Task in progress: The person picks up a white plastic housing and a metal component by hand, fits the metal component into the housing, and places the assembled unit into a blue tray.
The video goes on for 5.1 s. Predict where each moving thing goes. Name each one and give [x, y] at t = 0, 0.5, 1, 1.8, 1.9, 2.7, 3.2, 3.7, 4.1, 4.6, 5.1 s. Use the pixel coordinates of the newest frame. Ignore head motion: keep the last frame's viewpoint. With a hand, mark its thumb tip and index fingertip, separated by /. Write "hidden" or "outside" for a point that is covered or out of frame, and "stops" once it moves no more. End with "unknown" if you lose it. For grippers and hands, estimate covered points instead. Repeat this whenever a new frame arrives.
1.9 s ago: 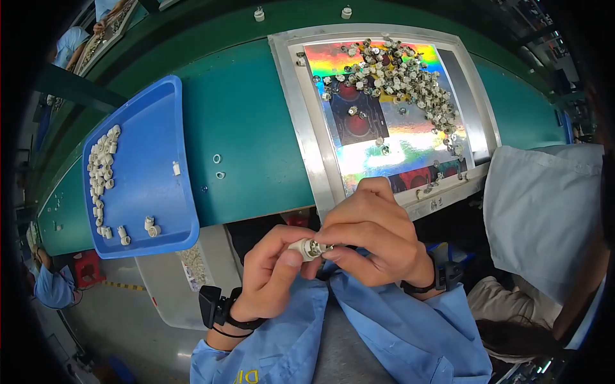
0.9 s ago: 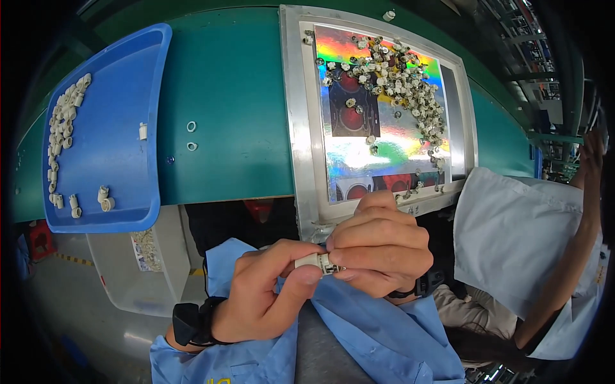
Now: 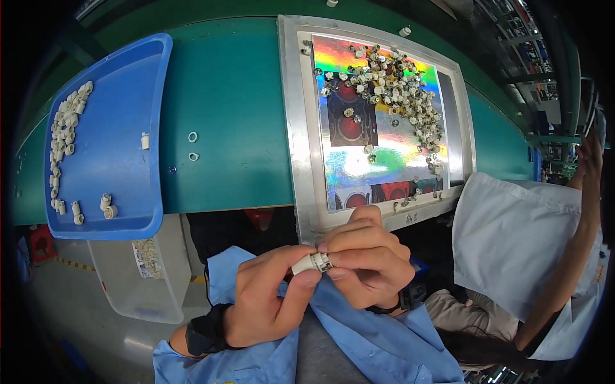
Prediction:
white plastic housing: [305, 265] [303, 269] [301, 262] [307, 262] [305, 261] [290, 255] [89, 70] [88, 56] [87, 56] [86, 58] [72, 59]
metal component with white core: [323, 261] [316, 261] [314, 257] [314, 252] [312, 251] [289, 245] [87, 64] [87, 52] [87, 52] [88, 55] [72, 55]
left hand: [314, 271]/[314, 251] [317, 272]/[308, 245] [299, 268]/[311, 242] [307, 275]/[325, 264] [311, 272]/[325, 266] [295, 254]/[307, 243] [80, 69]/[104, 65] [85, 52]/[104, 49] [85, 51]/[103, 50] [83, 54]/[96, 55] [73, 63]/[88, 65]
right hand: [322, 267]/[334, 259] [320, 267]/[327, 260] [328, 257]/[326, 242] [306, 264]/[318, 238] [308, 264]/[319, 240] [297, 263]/[295, 234] [92, 88]/[88, 68] [88, 61]/[97, 54] [85, 63]/[95, 58] [86, 62]/[97, 47] [74, 64]/[78, 45]

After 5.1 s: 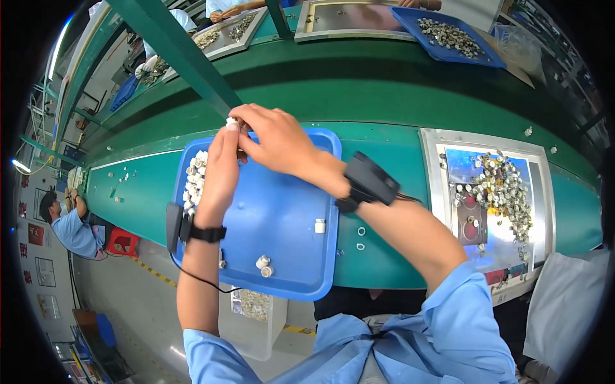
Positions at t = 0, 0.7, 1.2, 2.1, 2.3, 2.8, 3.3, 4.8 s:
white plastic housing: [233, 125] [357, 300] [388, 302] [387, 316] [384, 312] [387, 331] [343, 163] [395, 101]
metal component with white core: [232, 120] [356, 291] [390, 292] [389, 307] [386, 301] [391, 320] [346, 157] [397, 96]
left hand: [233, 128]/[250, 136] [371, 354]/[379, 325] [415, 331]/[422, 305] [399, 335]/[401, 311] [398, 330]/[396, 303] [402, 347]/[401, 322] [368, 183]/[363, 171] [235, 157]/[238, 145]
right hand: [239, 133]/[240, 114] [371, 335]/[380, 336] [408, 322]/[423, 309] [393, 321]/[409, 312] [391, 324]/[406, 305] [399, 337]/[415, 316] [483, 249]/[494, 229] [460, 266]/[465, 257]

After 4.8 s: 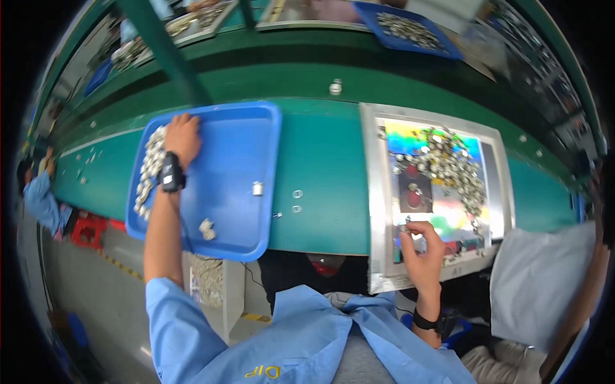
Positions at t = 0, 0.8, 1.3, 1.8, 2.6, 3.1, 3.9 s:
white plastic housing: hidden [341, 273] [363, 286] [372, 292] [359, 287] [357, 278] [361, 272]
metal component with white core: [404, 228] [384, 263] [388, 286] [389, 300] [381, 286] [384, 282] [381, 271]
left hand: [192, 132]/[196, 121] [338, 261]/[350, 261] [380, 292]/[383, 274] [383, 306]/[392, 291] [374, 291]/[378, 280] [373, 292]/[380, 278] [363, 276]/[368, 258]
right hand: [406, 235]/[410, 226] [380, 268]/[396, 258] [390, 288]/[404, 275] [396, 300]/[402, 291] [385, 290]/[393, 278] [389, 285]/[392, 276] [383, 276]/[385, 264]

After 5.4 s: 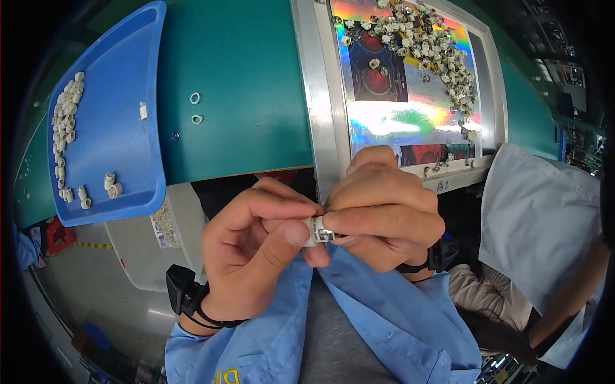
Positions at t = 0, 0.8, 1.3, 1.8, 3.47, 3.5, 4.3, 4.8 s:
white plastic housing: [308, 232] [316, 237] [306, 233] [318, 232] [73, 69] [72, 58] [78, 47] [74, 50]
metal component with white core: [324, 229] [335, 234] [323, 229] [325, 216] [68, 66] [69, 55] [76, 44] [74, 46]
left hand: [297, 232]/[307, 208] [317, 247]/[321, 222] [309, 243]/[308, 220] [308, 239]/[322, 202] [73, 81]/[102, 78] [69, 60]/[95, 57] [78, 47]/[93, 47] [74, 51]/[83, 57]
right hand: [323, 239]/[327, 219] [335, 244]/[349, 233] [328, 241]/[336, 235] [321, 227]/[334, 204] [79, 97]/[69, 64] [70, 78]/[70, 45] [79, 54]/[90, 52] [78, 59]/[88, 59]

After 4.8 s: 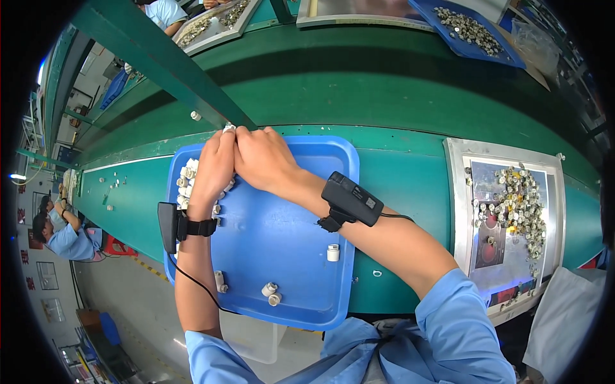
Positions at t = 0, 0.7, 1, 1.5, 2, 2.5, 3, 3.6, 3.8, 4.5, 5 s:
white plastic housing: [229, 130] [220, 150] outside outside outside outside [440, 225] [501, 162] stops
metal component with white core: [230, 125] [219, 143] outside outside outside outside [447, 215] [505, 156] stops
metal component with white core: hidden hidden hidden hidden hidden hidden hidden hidden hidden [501, 261] [477, 316]
left hand: [227, 129]/[234, 138] [231, 127]/[241, 134] [333, 324]/[318, 309] outside/[427, 381] outside/[449, 369] [438, 376]/[440, 357] [386, 179]/[379, 167] [365, 99]/[353, 86] [292, 122]/[285, 112] [229, 160]/[219, 159] [401, 321]/[410, 319]
right hand: [234, 144]/[243, 147] [239, 141]/[245, 131] [325, 325]/[313, 329] outside [434, 380]/[454, 381] [427, 369]/[444, 368] [501, 266]/[510, 246] [509, 254]/[513, 247] [510, 249]/[513, 245] [502, 267]/[506, 263] [477, 320]/[479, 310]

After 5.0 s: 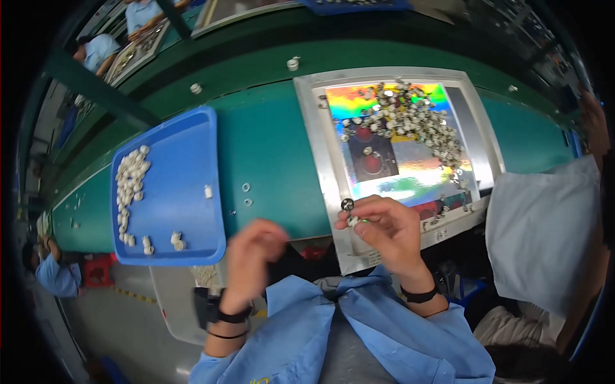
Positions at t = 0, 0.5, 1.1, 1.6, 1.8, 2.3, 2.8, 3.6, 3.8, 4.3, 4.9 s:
white plastic housing: hidden [300, 288] [321, 313] [335, 330] [352, 319] [354, 292] [333, 297] [322, 299] [319, 297] [322, 299] [320, 294]
metal component with white core: [352, 219] [323, 277] [314, 321] [336, 314] [355, 304] [384, 281] [343, 295] [330, 299] [328, 297] [331, 298] [323, 288]
left hand: [267, 236]/[281, 236] [317, 282]/[321, 266] [306, 326]/[314, 313] [325, 318]/[334, 304] [346, 310]/[353, 299] [355, 294]/[354, 276] [330, 308]/[325, 284] [319, 308]/[314, 286] [321, 307]/[311, 285] [325, 307]/[310, 291] [309, 302]/[308, 281]
right hand: [356, 225]/[350, 210] [329, 287]/[327, 273] [324, 325]/[328, 324] [341, 317]/[348, 314] [360, 309]/[366, 302] [388, 279]/[390, 272] [347, 296]/[347, 288] [335, 300]/[332, 294] [331, 302]/[330, 295] [334, 303]/[330, 295] [325, 297]/[327, 282]

